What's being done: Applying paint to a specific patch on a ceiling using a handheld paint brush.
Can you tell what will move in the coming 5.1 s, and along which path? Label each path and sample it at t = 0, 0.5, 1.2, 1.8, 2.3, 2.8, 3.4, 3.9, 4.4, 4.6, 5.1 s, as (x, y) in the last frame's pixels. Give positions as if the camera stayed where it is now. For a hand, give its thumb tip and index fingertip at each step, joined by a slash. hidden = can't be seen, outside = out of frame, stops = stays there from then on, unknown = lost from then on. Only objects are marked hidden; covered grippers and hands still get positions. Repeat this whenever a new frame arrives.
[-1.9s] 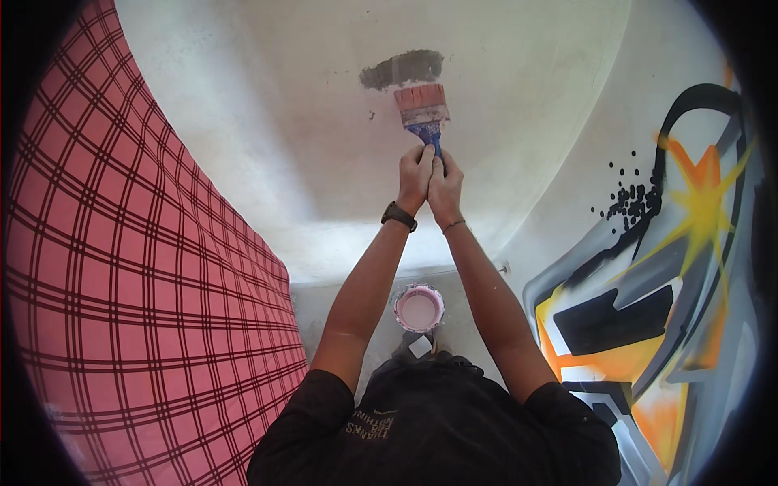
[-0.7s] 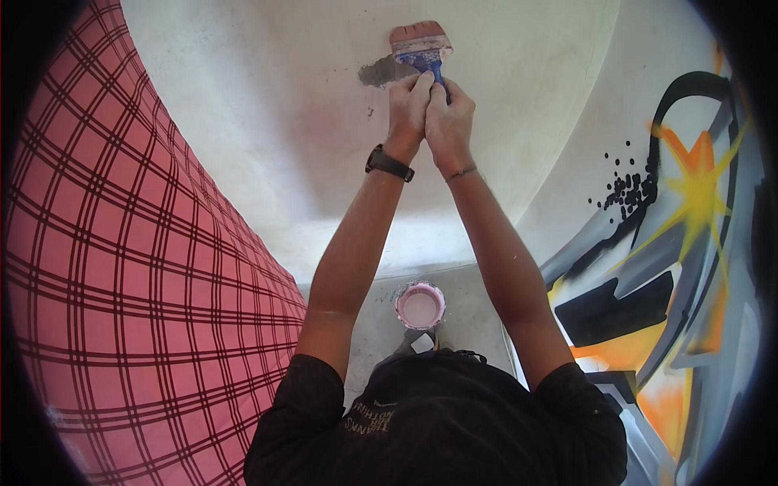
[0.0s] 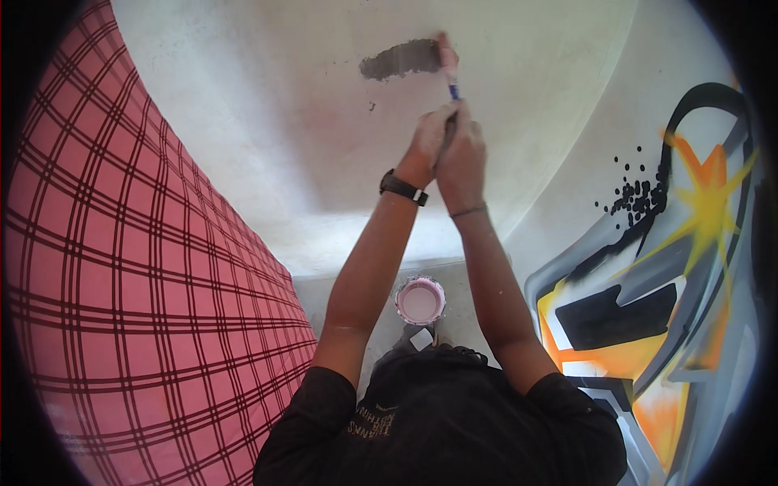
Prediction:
wide paint brush with blue handle: (450, 70) (373, 84) (462, 72) (436, 73) (364, 95) (478, 77) (416, 84) (492, 82) (445, 83) (424, 83) (509, 89)
left hand: (452, 104)/(463, 114) (377, 109)/(391, 117) (485, 94)/(495, 108) (432, 100)/(444, 107) (378, 112)/(395, 113) (497, 98)/(506, 113) (437, 100)/(451, 107) (508, 103)/(517, 117) (466, 106)/(479, 117) (441, 101)/(455, 109) (520, 112)/(525, 127)
right hand: (450, 123)/(465, 100) (385, 127)/(384, 119) (493, 111)/(492, 99) (435, 117)/(442, 105) (392, 126)/(388, 113) (506, 114)/(503, 102) (456, 115)/(451, 102) (516, 120)/(516, 108) (484, 124)/(480, 109) (456, 117)/(452, 105) (522, 126)/(525, 117)

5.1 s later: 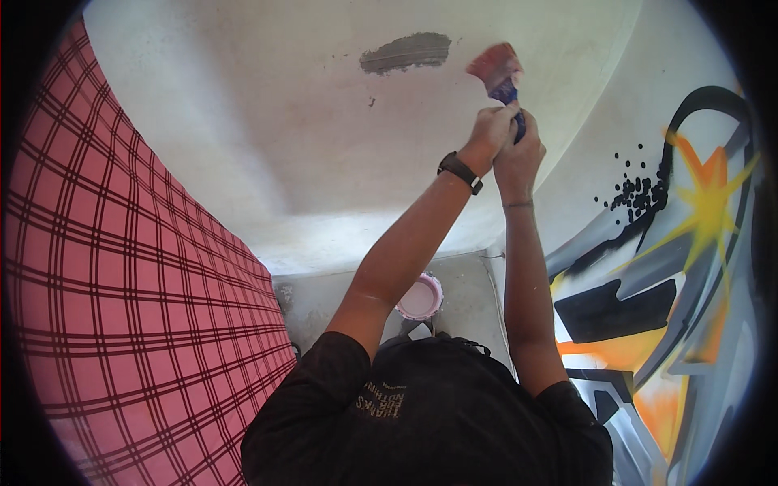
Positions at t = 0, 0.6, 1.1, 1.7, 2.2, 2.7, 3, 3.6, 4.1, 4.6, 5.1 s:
wide paint brush with blue handle: (501, 79) (416, 40) (413, 134) (411, 79) (411, 39) (397, 77) (408, 136) (395, 106) (373, 54) (358, 96) (374, 171)
left hand: (514, 103)/(519, 120) (397, 108)/(423, 109) (392, 199)/(404, 199) (395, 240)/(404, 239) (412, 247)/(423, 253) (411, 259)/(418, 263) (404, 270)/(409, 272) (394, 242)/(400, 244) (357, 98)/(382, 84) (357, 127)/(370, 127) (377, 192)/(385, 198)
right hand: (515, 119)/(518, 108) (434, 104)/(436, 67) (420, 176)/(427, 156) (418, 105)/(417, 104) (424, 73)/(421, 69) (402, 122)/(397, 122) (409, 175)/(404, 178) (392, 131)/(390, 144) (378, 88)/(373, 98) (363, 140)/(362, 142) (378, 203)/(375, 200)

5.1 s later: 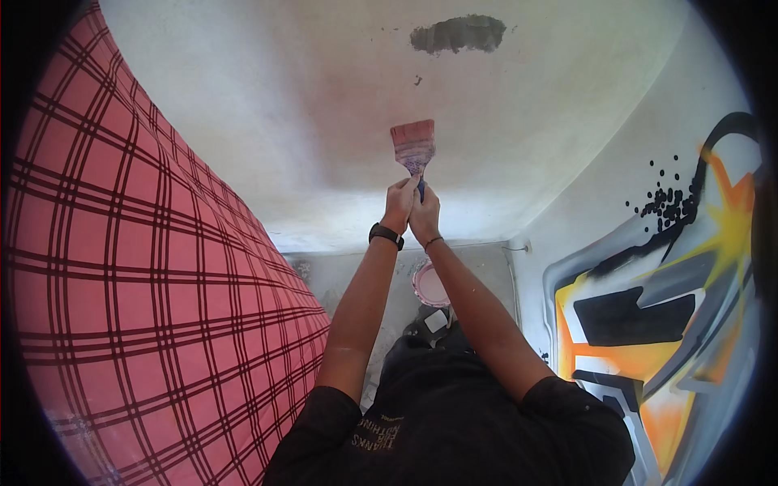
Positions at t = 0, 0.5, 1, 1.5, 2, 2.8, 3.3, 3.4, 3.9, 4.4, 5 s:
wide paint brush with blue handle: (415, 153) (419, 183) (415, 106) (420, 0) (417, 1) (441, 141) (459, 140) (466, 115) (481, 26) outside (475, 100)
left hand: (417, 175)/(424, 182) (422, 195)/(426, 205) (409, 130)/(414, 127) (414, 25)/(431, 19) (421, 31)/(437, 36) (444, 164)/(452, 172) (460, 151)/(463, 168) (463, 125)/(467, 142) (485, 39)/(488, 55) outside/(495, 13) (475, 124)/(478, 140)
right hand: (417, 187)/(414, 183) (420, 205)/(416, 209) (408, 128)/(401, 134) (419, 26)/(406, 37) (426, 47)/(419, 47) (446, 175)/(440, 172) (461, 158)/(450, 168) (465, 129)/(455, 140) (485, 47)/(474, 58) (489, 2)/(475, 16) (480, 134)/(465, 140)

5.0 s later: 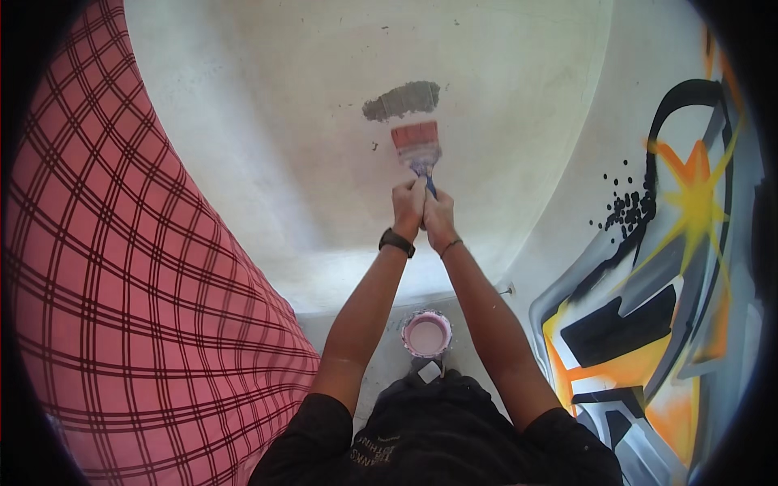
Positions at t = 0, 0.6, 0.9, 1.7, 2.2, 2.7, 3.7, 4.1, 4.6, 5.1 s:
wide paint brush with blue handle: (419, 154) (430, 202) (427, 230) (418, 232) (425, 187) (412, 110) (456, 36) (454, 122) (450, 208) (441, 230)
left hand: (422, 177)/(427, 190) (433, 215)/(437, 228) (430, 235)/(435, 244) (423, 237)/(427, 249) (427, 191)/(429, 204) (416, 118)/(423, 131) (457, 58)/(462, 79) (458, 148)/(461, 159) (450, 226)/(454, 236) (442, 243)/(445, 254)
right hand: (427, 184)/(415, 192) (433, 221)/(432, 227) (432, 238)/(429, 244) (423, 244)/(419, 250) (429, 198)/(423, 206) (418, 126)/(413, 140) (465, 65)/(455, 79) (463, 159)/(454, 166) (451, 233)/(444, 236) (445, 246)/(439, 254)

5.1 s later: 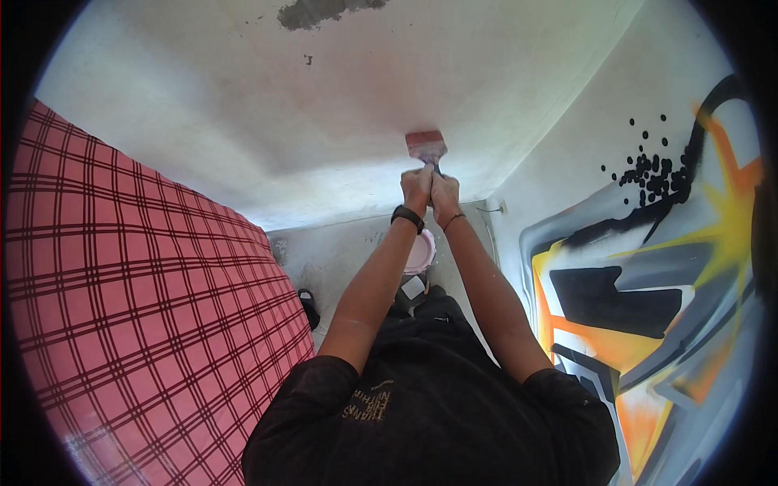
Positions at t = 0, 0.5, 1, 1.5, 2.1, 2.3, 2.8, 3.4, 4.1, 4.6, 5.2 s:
wide paint brush with blue handle: (428, 151) (443, 70) outside outside (468, 94) (463, 134) (452, 110) outside outside (454, 84) (411, 88)
left hand: (428, 165)/(432, 178) (443, 89)/(447, 113) outside/(474, 9) outside (471, 119)/(469, 132) (463, 152)/(461, 161) (450, 121)/(454, 142) outside outside/(482, 4) (446, 103)/(446, 107) (412, 105)/(428, 116)
right hand: (432, 170)/(425, 178) (449, 96)/(438, 109) outside/(466, 6) outside (477, 126)/(464, 135) (468, 154)/(458, 165) (454, 123)/(447, 136) outside outside/(460, 11) (458, 117)/(453, 123) (416, 113)/(407, 123)

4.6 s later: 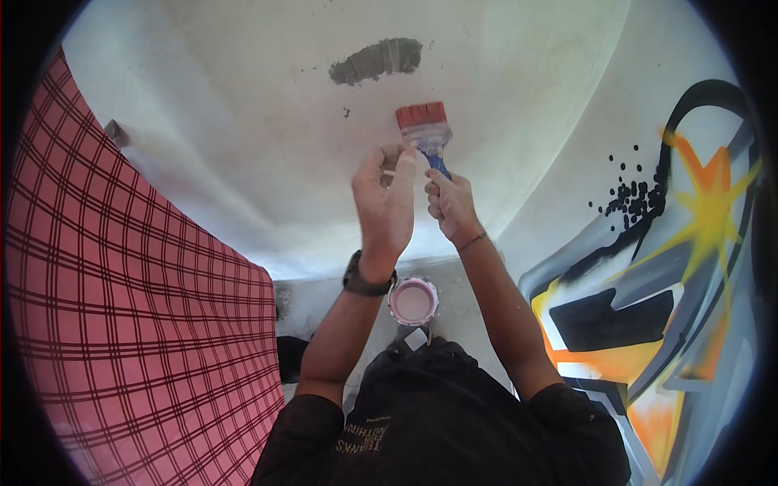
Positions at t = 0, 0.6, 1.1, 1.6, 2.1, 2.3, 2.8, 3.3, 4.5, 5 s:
wide paint brush with blue handle: (428, 136) (390, 143) (347, 63) (349, 111) (367, 173) (356, 143) (296, 51) (366, 131) (282, 109) (352, 80)
left hand: (408, 153)/(411, 157) (391, 158)/(405, 167) (348, 92)/(369, 91) (355, 147)/(370, 153) (366, 196)/(378, 204) (353, 167)/(366, 179) (309, 85)/(324, 96) (369, 161)/(382, 170) (292, 135)/(303, 141) (368, 112)/(383, 118)
right hand: (433, 167)/(428, 173) (395, 165)/(387, 175) (352, 101)/(342, 108) (361, 155)/(355, 157) (372, 202)/(367, 207) (362, 172)/(356, 179) (315, 97)/(313, 106) (375, 171)/(369, 169) (295, 164)/(301, 132) (375, 138)/(381, 113)

